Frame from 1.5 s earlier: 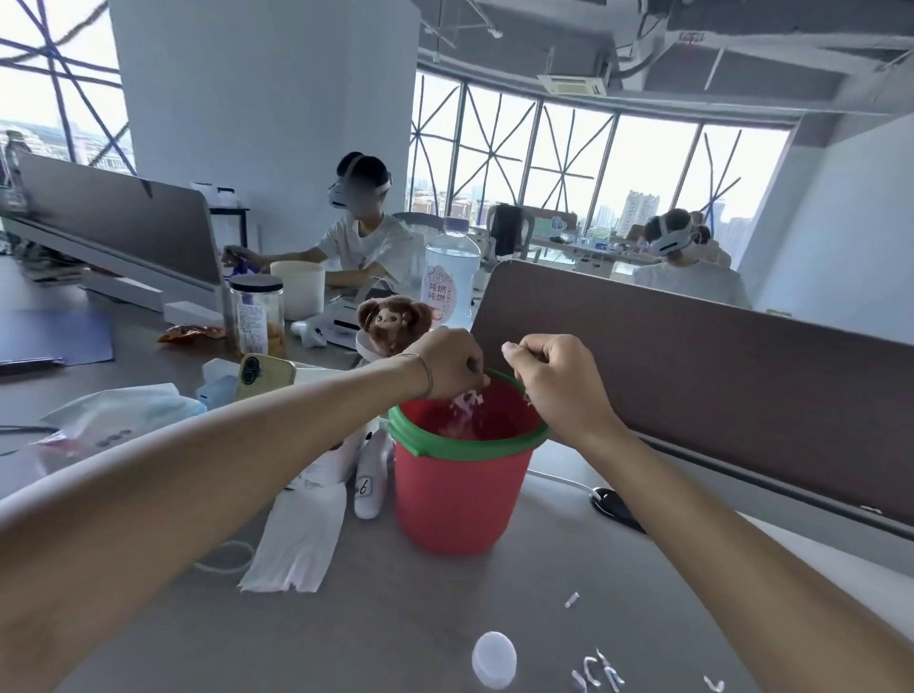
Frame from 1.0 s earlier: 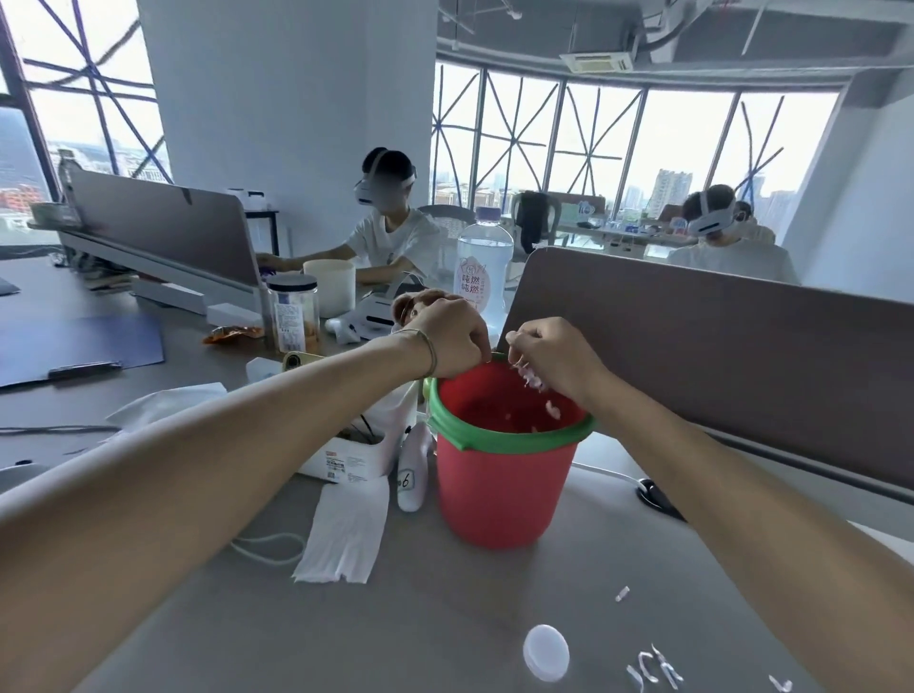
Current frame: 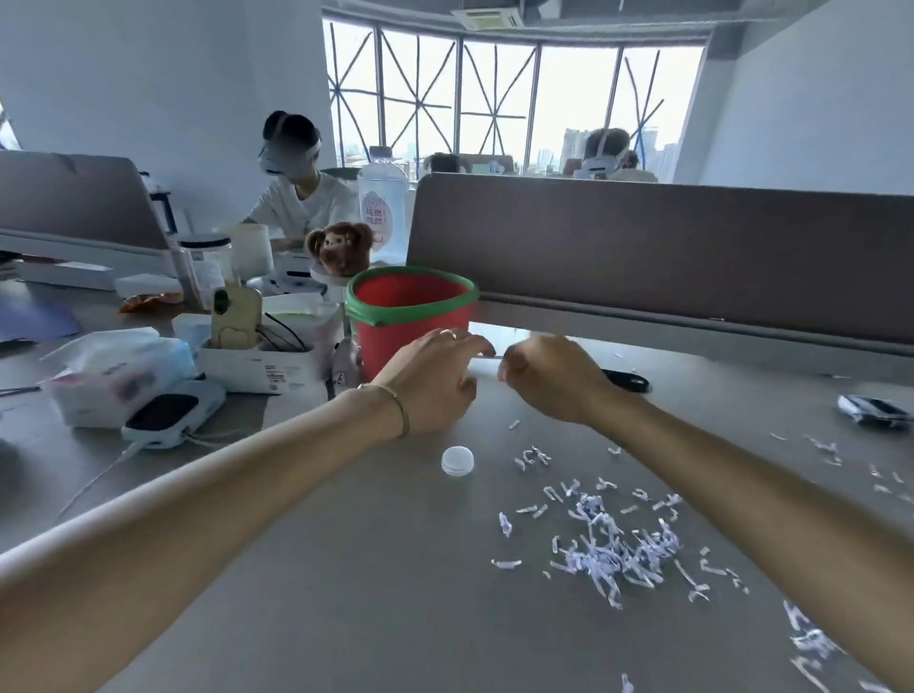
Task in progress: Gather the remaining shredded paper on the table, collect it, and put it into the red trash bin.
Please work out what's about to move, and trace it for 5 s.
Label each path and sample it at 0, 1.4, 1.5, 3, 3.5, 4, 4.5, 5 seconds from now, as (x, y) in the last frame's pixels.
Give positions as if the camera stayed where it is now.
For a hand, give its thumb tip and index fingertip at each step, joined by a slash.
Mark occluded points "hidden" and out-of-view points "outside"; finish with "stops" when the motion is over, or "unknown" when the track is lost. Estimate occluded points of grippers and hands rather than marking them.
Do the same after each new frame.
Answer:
white shredded paper: (614, 546) (738, 562) (743, 563) (661, 449) (561, 323) (466, 285) (419, 309) (436, 300)
left hand: (465, 380)/(489, 354) (718, 529)/(696, 522) (720, 528)/(690, 527) (660, 419)/(625, 445) (536, 275)/(511, 300) (432, 241)/(412, 264) (410, 258)/(398, 270) (380, 258)/(403, 249)
right hand: (508, 364)/(509, 381) outside outside (680, 422)/(725, 460) (569, 268)/(586, 303) (462, 219)/(487, 246) (414, 223)/(442, 239) (403, 227)/(429, 255)

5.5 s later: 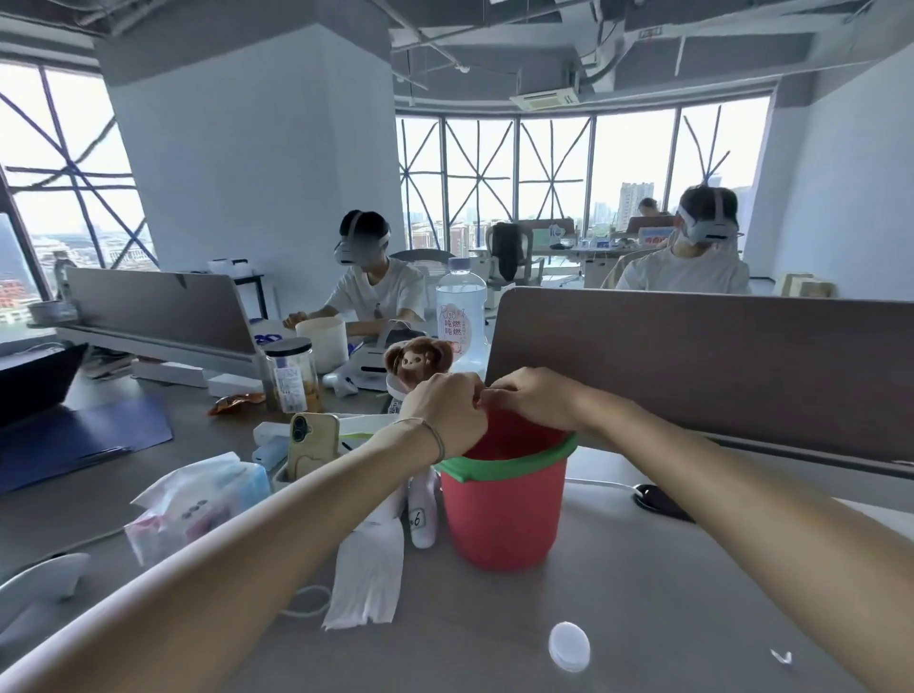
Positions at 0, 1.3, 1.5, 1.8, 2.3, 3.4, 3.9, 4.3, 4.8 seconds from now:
left hand: (479, 402)/(489, 393) outside outside outside outside outside outside outside outside
right hand: (474, 393)/(495, 422) outside outside outside outside outside outside outside outside

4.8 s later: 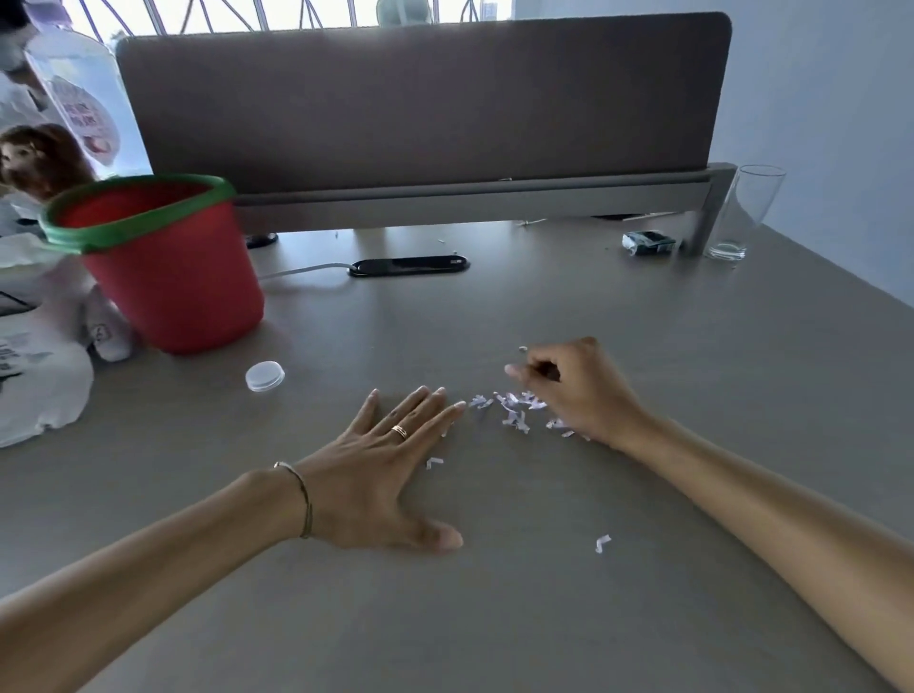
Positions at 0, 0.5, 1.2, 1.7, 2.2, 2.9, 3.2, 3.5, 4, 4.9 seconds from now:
white shredded paper: (520, 407) (583, 418) (576, 409) (591, 396) (493, 316) (270, 154) (229, 140) (199, 144) (131, 131) hidden
left hand: (459, 538)/(460, 396) (611, 455)/(597, 366) (611, 444)/(594, 386) (576, 404)/(538, 411) (448, 322)/(411, 343) (191, 142)/(166, 180) (157, 148)/(140, 182) (165, 189)/(148, 205) (154, 176)/(123, 191) (113, 180)/(130, 178)
right hand: (510, 367)/(556, 388) (620, 301)/(649, 342) (618, 317)/(642, 350) (585, 331)/(621, 358) (465, 280)/(488, 302) (245, 130)/(259, 136) (205, 117)/(215, 123) (178, 119)/(193, 118) (118, 92)/(153, 124) (131, 141)/(138, 173)

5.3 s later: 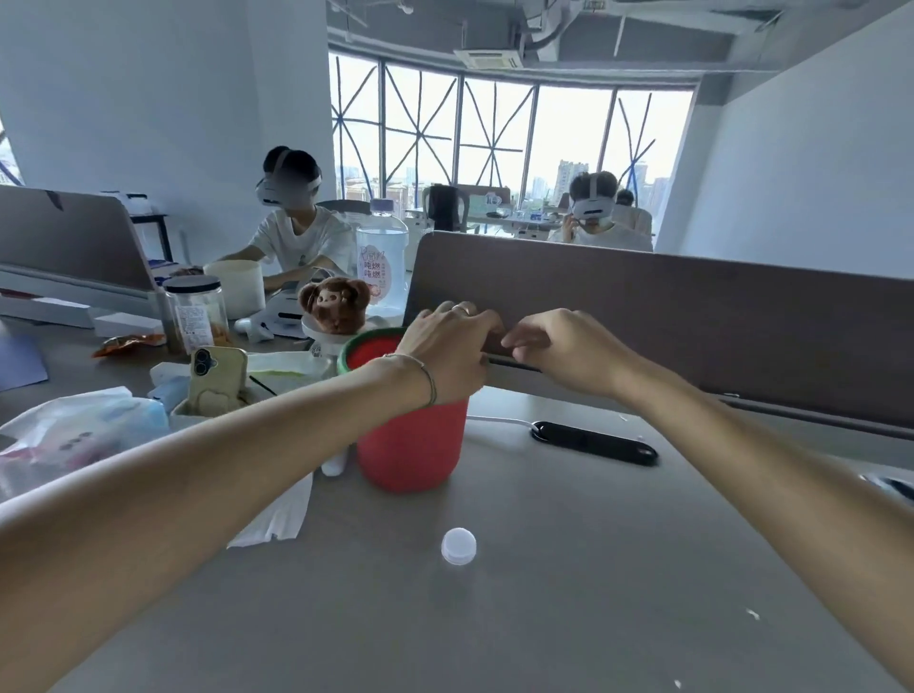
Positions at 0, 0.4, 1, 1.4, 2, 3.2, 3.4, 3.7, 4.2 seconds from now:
left hand: (482, 353)/(499, 328) (594, 534)/(608, 480) outside/(688, 635) outside outside outside outside outside outside
right hand: (519, 352)/(505, 350) (678, 532)/(654, 520) outside outside outside outside outside outside outside

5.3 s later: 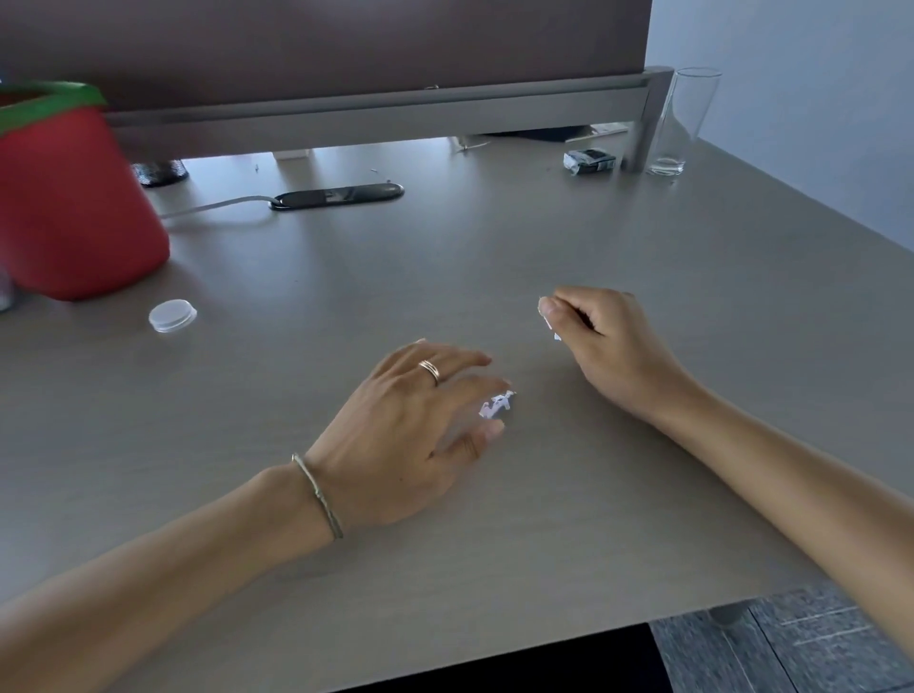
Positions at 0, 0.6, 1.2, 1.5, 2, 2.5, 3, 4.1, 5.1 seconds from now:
white shredded paper: (497, 404) (548, 323) (536, 305) (451, 248) outside outside outside hidden (462, 388)
left hand: (496, 415)/(505, 389) (524, 388)/(498, 382) (469, 326)/(435, 347) (376, 248)/(345, 268) (53, 16)/(19, 55) outside outside (51, 102)/(90, 101) (446, 459)/(449, 365)
right hand: (544, 297)/(583, 333) (545, 299)/(576, 336) (535, 283)/(573, 312) (441, 224)/(469, 256) outside/(162, 22) outside/(35, 25) outside/(19, 52) (123, 74)/(96, 100) (513, 444)/(482, 370)

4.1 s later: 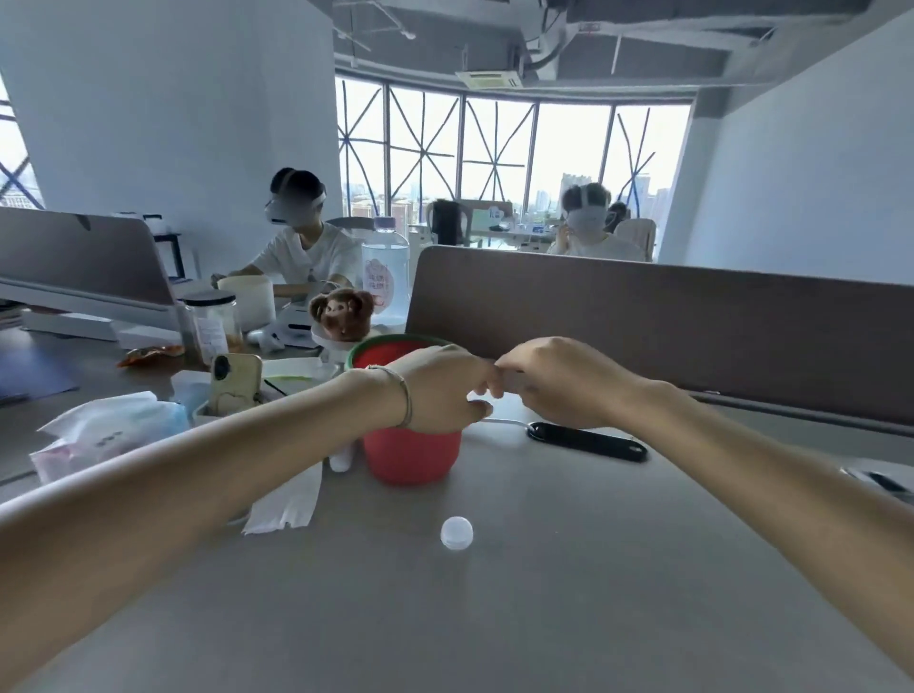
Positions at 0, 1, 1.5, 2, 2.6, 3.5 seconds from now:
left hand: (488, 404)/(501, 398) outside outside outside outside (417, 442)/(419, 414)
right hand: (529, 389)/(504, 399) outside outside outside outside (475, 375)/(495, 397)

